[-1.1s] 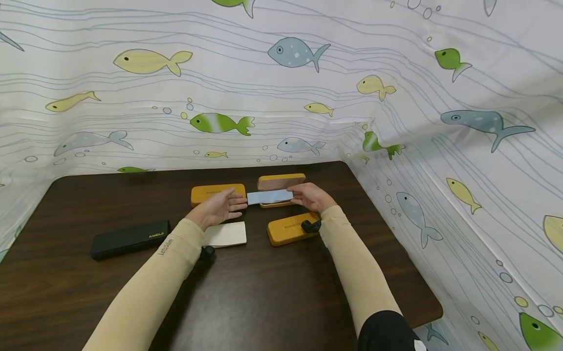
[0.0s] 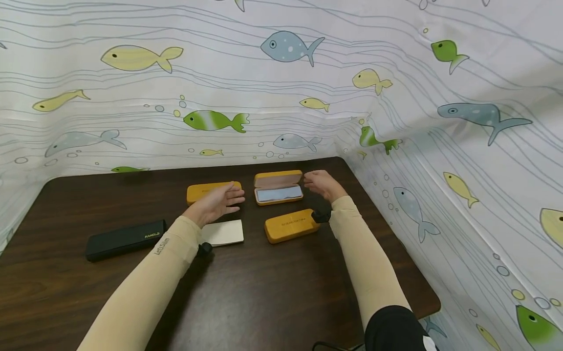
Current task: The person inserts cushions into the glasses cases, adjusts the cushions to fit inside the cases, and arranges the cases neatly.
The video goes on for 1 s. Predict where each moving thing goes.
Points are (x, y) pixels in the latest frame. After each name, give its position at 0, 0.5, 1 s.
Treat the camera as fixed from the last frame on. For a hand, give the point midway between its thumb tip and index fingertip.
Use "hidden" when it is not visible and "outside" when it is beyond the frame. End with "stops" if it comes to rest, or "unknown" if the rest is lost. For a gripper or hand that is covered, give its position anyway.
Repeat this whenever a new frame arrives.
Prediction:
left hand: (231, 185) (242, 173) (253, 182)

